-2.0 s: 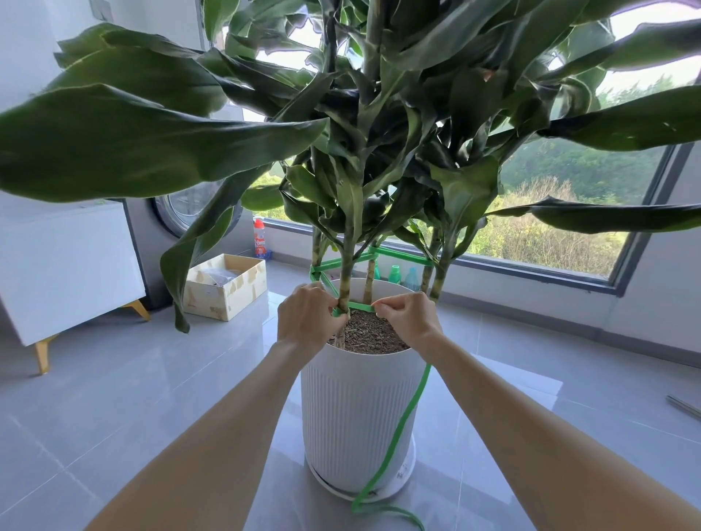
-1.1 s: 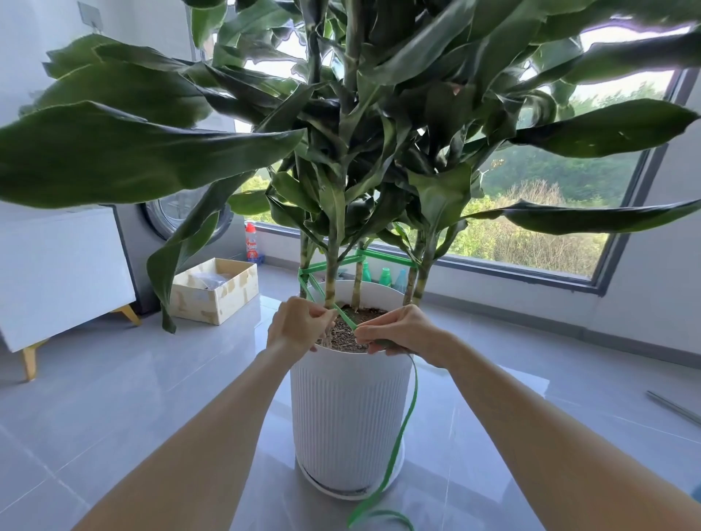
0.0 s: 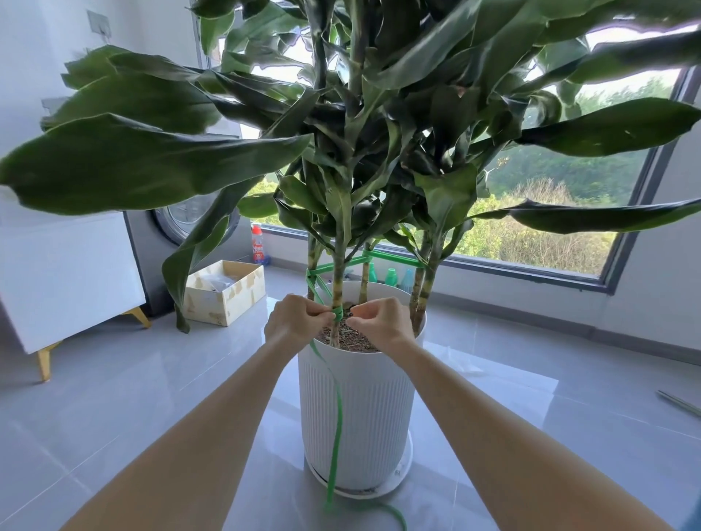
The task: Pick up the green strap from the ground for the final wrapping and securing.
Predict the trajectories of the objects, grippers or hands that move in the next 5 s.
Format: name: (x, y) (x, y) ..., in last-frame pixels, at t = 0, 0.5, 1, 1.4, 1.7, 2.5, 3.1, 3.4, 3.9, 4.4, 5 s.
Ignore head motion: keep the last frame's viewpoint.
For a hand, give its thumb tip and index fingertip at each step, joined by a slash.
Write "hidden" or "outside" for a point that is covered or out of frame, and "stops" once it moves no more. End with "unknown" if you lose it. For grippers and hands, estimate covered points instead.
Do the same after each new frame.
green plastic strap: (338, 314) (335, 312) (333, 313) (332, 312) (334, 312) (335, 314) (336, 313) (336, 313) (336, 313) (335, 313) (360, 304)
left hand: (334, 314)/(331, 312) (332, 313)/(332, 316) (324, 314)/(330, 311) (325, 307)/(327, 305) (327, 303)/(328, 304) (329, 303)/(324, 303) (331, 306)/(341, 305) (331, 301)/(340, 302) (324, 301)/(339, 302) (320, 316)/(311, 311) (311, 296)/(306, 291)
right hand: (349, 318)/(353, 314) (333, 317)/(335, 310) (335, 318)/(337, 310) (335, 318)/(338, 308) (337, 318)/(340, 307) (360, 330)/(362, 315) (374, 322)/(372, 316) (372, 312)/(369, 309) (373, 305)/(368, 301) (359, 309)/(342, 300) (409, 301)/(418, 317)

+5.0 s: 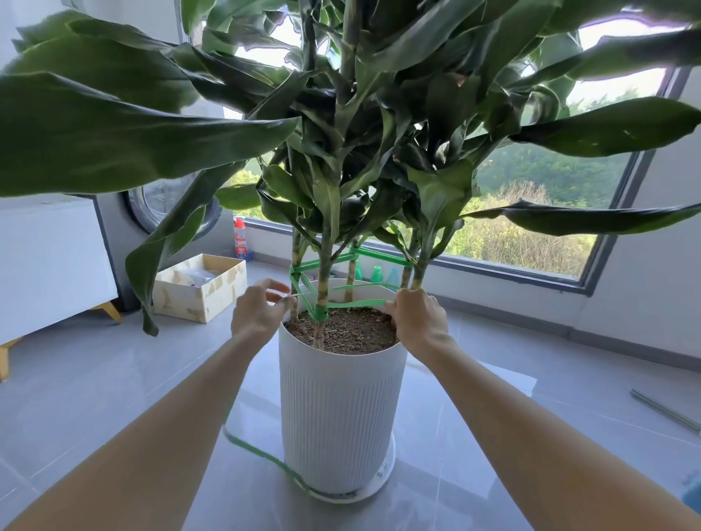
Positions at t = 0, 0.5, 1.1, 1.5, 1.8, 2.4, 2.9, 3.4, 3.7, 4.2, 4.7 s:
green plastic strap: (345, 304) (343, 306) (344, 305) (347, 306) (352, 302) (359, 303) (367, 307) (368, 311) (368, 317) (363, 315) (359, 305)
left hand: (294, 295)/(288, 289) (323, 284)/(314, 283) (313, 292)/(330, 293) (317, 291)/(326, 289) (315, 289)/(318, 278) (300, 296)/(310, 286) (302, 322)/(317, 310) (298, 331)/(315, 322) (297, 331)/(311, 324) (298, 323)/(312, 322) (299, 310)/(306, 308)
right hand: (396, 301)/(405, 318) (428, 298)/(421, 295) (430, 287)/(389, 291) (405, 291)/(378, 290) (405, 292)/(398, 289) (453, 324)/(455, 321) (474, 390)/(459, 362) (450, 459)/(473, 431) (429, 445)/(465, 469) (431, 361)/(423, 362) (414, 327)/(410, 294)

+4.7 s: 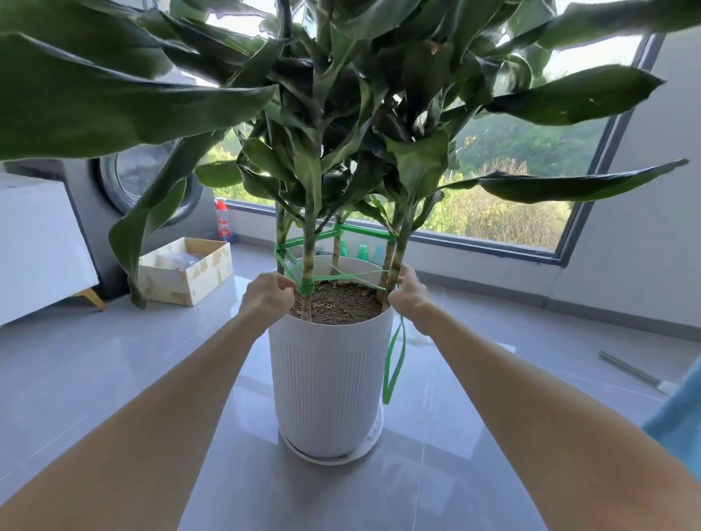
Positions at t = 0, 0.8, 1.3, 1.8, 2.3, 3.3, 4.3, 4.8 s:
green plastic strap: (345, 278) (357, 280) (360, 280) (369, 283) (349, 283) (348, 282) (341, 282) (342, 280)
left hand: (286, 284)/(294, 283) (315, 285)/(322, 290) (392, 292)/(394, 306) (356, 286)/(367, 303) (289, 280)/(293, 298) (310, 275)/(299, 273) (300, 276)/(294, 278) (303, 275)/(296, 277)
right hand: (399, 297)/(394, 266) (397, 328)/(391, 337) (382, 359)/(375, 359) (410, 408)/(390, 394) (382, 399)/(385, 406) (377, 320)/(372, 311) (390, 308)/(389, 282) (388, 304)/(389, 277)

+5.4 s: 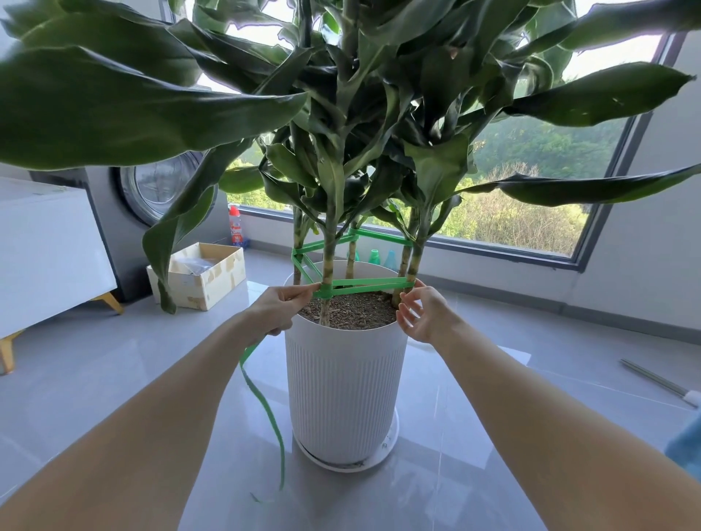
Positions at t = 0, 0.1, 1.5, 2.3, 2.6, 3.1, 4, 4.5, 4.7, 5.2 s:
left hand: (311, 290)/(320, 283) (311, 291)/(320, 283) (303, 284)/(319, 280) (319, 276)/(298, 271) (321, 274)/(312, 279) (323, 271)/(323, 278) (287, 301)/(295, 297) (281, 271)/(290, 261) (297, 254)/(306, 251) (312, 258)/(318, 250)
right hand: (404, 307)/(403, 279) (407, 306)/(403, 281) (384, 284)/(389, 273) (384, 285)/(383, 272) (385, 287)/(383, 274) (387, 289)/(384, 275) (395, 287)/(386, 275) (412, 280)/(403, 271) (421, 270)/(417, 270) (377, 269)/(354, 265)

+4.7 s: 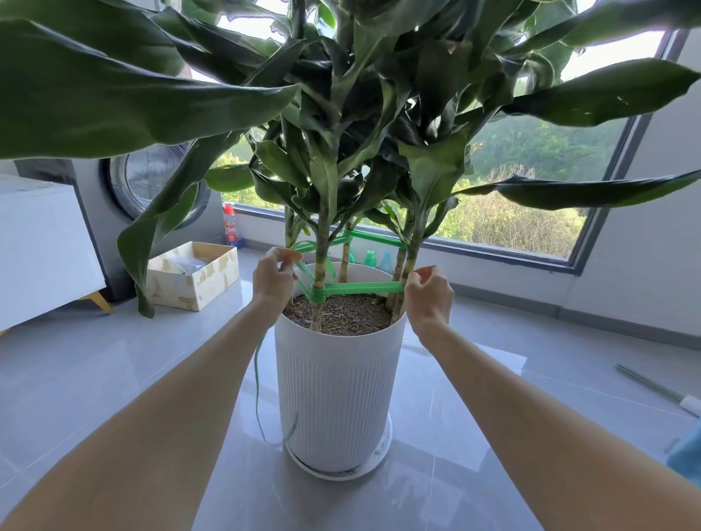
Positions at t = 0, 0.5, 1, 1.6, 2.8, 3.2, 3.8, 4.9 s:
green plastic strap: (357, 288) (342, 288) (335, 288) (331, 288) (355, 286) (358, 287) stops
left hand: (287, 257)/(296, 253) (303, 261)/(309, 252) (306, 265)/(317, 256) (301, 260)/(312, 253) (302, 266)/(308, 260) (306, 275)/(324, 267) (300, 271)/(309, 256) (308, 283)/(314, 278)
right hand: (416, 275)/(412, 275) (370, 273)/(346, 269) (368, 288)/(348, 289) (357, 289)/(331, 276) (433, 270)/(430, 271) (422, 266)/(382, 265) (443, 277)/(421, 267) (416, 303)/(414, 283)

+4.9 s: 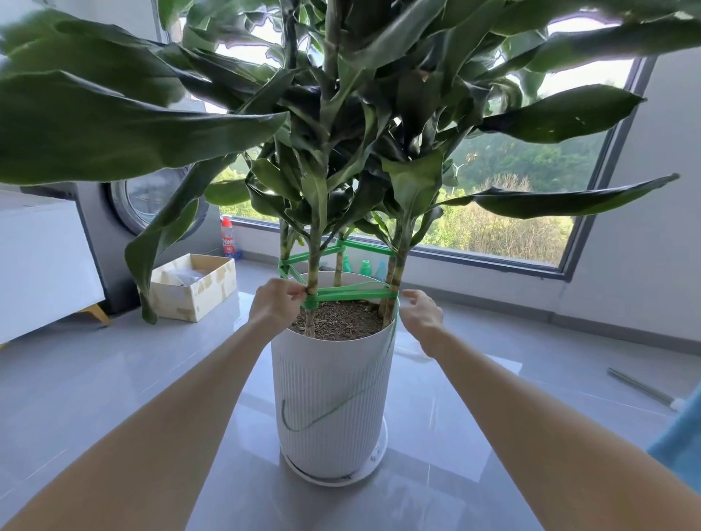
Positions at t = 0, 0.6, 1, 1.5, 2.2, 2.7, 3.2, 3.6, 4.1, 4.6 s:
left hand: (301, 290)/(307, 285) (310, 295)/(315, 287) (314, 298)/(314, 289) (313, 300)/(316, 290) (312, 298)/(314, 289) (311, 298)/(313, 288) (312, 297)/(315, 288) (311, 296)/(314, 289) (322, 297)/(307, 287) (363, 301)/(366, 312)
right hand: (405, 308)/(403, 289) (402, 296)/(399, 294) (393, 278)/(398, 281) (381, 277)/(389, 280) (398, 290)/(400, 290) (401, 291)/(404, 289) (406, 294)/(407, 294) (403, 296)/(401, 295) (426, 310)/(400, 298) (440, 313)/(401, 296)

